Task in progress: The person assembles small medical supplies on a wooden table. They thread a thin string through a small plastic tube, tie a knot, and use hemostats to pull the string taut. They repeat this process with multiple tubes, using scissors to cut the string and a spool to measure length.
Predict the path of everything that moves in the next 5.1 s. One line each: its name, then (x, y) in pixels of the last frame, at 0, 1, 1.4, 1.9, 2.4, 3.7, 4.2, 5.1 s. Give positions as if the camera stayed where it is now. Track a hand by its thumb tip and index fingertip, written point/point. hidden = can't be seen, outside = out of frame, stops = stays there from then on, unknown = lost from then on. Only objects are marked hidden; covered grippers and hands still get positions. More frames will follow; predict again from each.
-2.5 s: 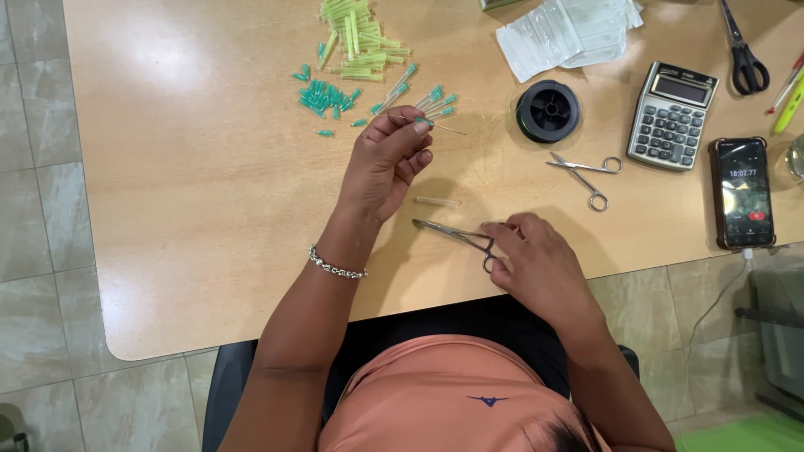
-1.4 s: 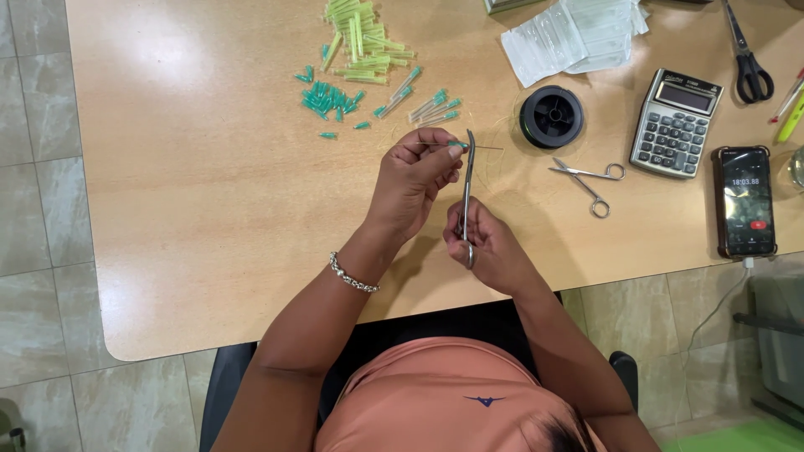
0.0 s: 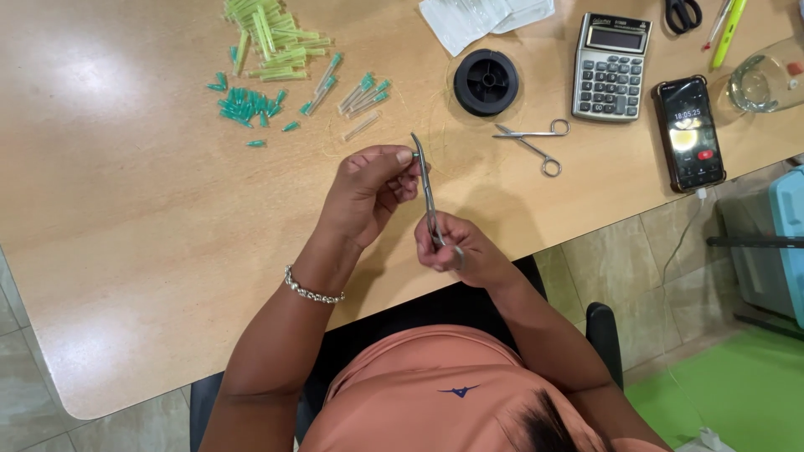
steel hemostat forceps: (428, 201) (431, 205) (437, 220) (417, 232) stops
thin metal needle: (422, 158) (428, 158) (368, 138) (400, 155) (433, 171) hidden hidden (423, 130)
teal plastic needle hub: (413, 156) (412, 160) (387, 136) (413, 155) (431, 168) (163, 144) (252, 113) (252, 113)
thin yellowish thread: (428, 125) (428, 125) (428, 125) (428, 125) (428, 125) (428, 125) (437, 129) (451, 138)
left hand: (409, 156)/(416, 157) (412, 159)/(416, 157) (385, 136)/(394, 131) (405, 152)/(414, 155) (428, 168)/(430, 176) (178, 153)/(173, 141) (395, 167)/(400, 158) (419, 128)/(420, 119)
right hand: (436, 251)/(420, 245) (426, 266)/(417, 242) (450, 257)/(453, 212) (443, 247)/(440, 212) (440, 176)/(443, 168) (733, 68)/(708, 71) (431, 145)/(437, 140) (463, 138)/(468, 122)

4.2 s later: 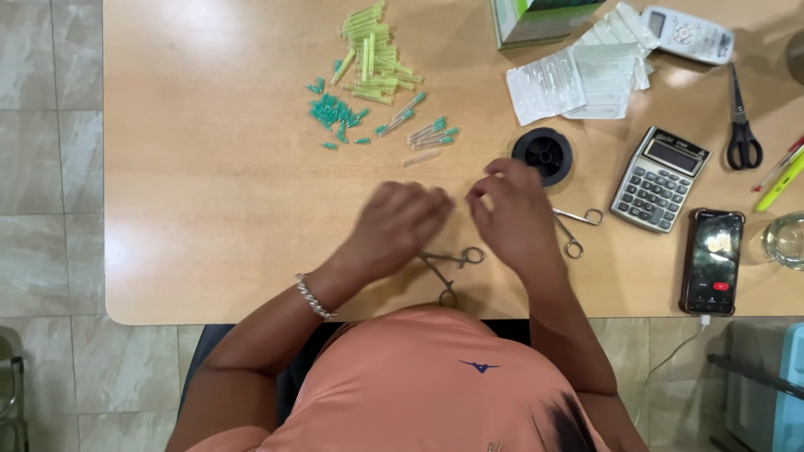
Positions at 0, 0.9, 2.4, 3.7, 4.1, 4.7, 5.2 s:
steel hemostat forceps: (438, 265) (438, 265) (430, 266) (576, 217) (571, 172) (568, 173) (574, 169)
thin metal needle: hidden (470, 191) (477, 182) (478, 195) (484, 223) stops
thin yellowish thread: (486, 199) (493, 208) (477, 145) (480, 157) (493, 197) (494, 187) (496, 188)
left hand: (436, 213)/(442, 206) (467, 190)/(470, 181) (477, 185)/(481, 179) (478, 195)/(477, 188) (485, 220)/(485, 212) stops
right hand: (472, 198)/(479, 196) (501, 211)/(509, 200) (458, 296)/(459, 255) (493, 235)/(523, 224) (495, 197)/(525, 188) (491, 203)/(521, 192) (494, 195)/(526, 186)

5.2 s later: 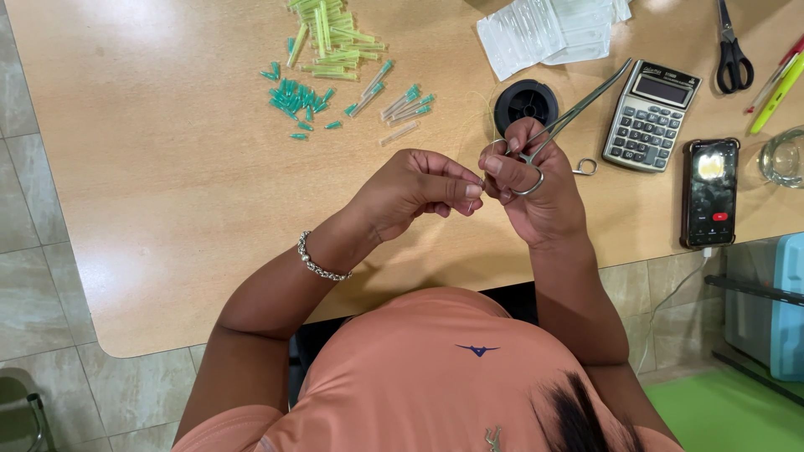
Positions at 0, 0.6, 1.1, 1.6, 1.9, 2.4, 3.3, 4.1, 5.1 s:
steel hemostat forceps: (565, 121) (564, 118) (567, 115) (554, 136) (492, 187) (479, 190) (483, 195) (488, 194) (480, 186)
thin metal needle: (476, 195) (477, 192) (477, 192) (470, 180) (468, 170) (471, 174) (472, 173) (476, 169) (474, 164)
thin yellowish thread: (486, 157) (487, 157) (486, 157) (481, 139) (484, 127) (488, 118) (489, 131) (495, 130) (511, 138)
left hand: (477, 194)/(477, 185) (476, 192)/(476, 183) (476, 192)/(476, 183) (472, 179)/(471, 159) (470, 172)/(460, 142) (474, 180)/(465, 162) (472, 182)/(471, 164) (466, 178)/(469, 168) (468, 177)/(469, 165)
right hand: (483, 162)/(516, 146) (480, 161)/(515, 147) (485, 156)/(518, 143) (500, 176)/(507, 171) (518, 264)/(462, 243) (523, 265)/(457, 250) (528, 261)/(478, 265) (535, 249)/(476, 263) (547, 241)/(461, 254)

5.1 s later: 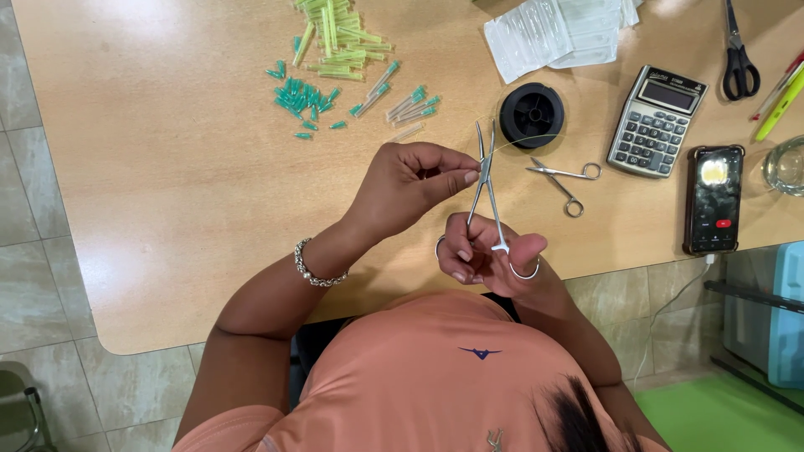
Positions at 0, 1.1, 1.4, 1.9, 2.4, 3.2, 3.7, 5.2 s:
steel hemostat forceps: (485, 188) (482, 186) (483, 190) (478, 186) (479, 186) (482, 191) (481, 190) (465, 271)
thin metal needle: (480, 166) (475, 161) (477, 165) (472, 161) (472, 161) (475, 165) (475, 164) (466, 174)
left hand: (473, 179)/(474, 167) (467, 176)/(472, 161) (468, 180)/(472, 166) (461, 176)/(468, 161) (460, 174)/(468, 159) (461, 180)/(467, 176) (462, 180)/(472, 165) (460, 189)/(471, 171)
right hand: (552, 245)/(464, 256) (519, 246)/(484, 262) (549, 244)/(471, 264) (531, 239)/(476, 261) (513, 235)/(479, 262) (536, 232)/(482, 267) (531, 232)/(483, 267) (440, 324)/(449, 263)

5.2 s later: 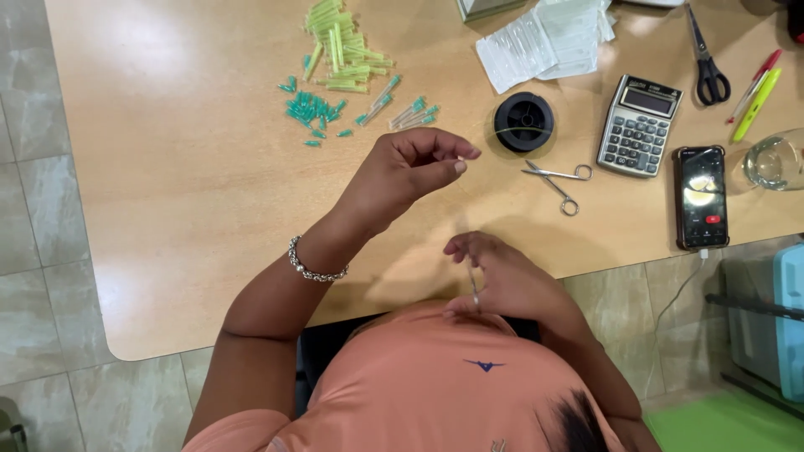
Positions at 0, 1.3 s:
steel hemostat forceps: (470, 264) (457, 244)
thin metal needle: (469, 154) (483, 227)
left hand: (464, 168)/(474, 152) (472, 230)/(474, 226)
right hand: (448, 312)/(455, 255) (495, 230)/(498, 230)

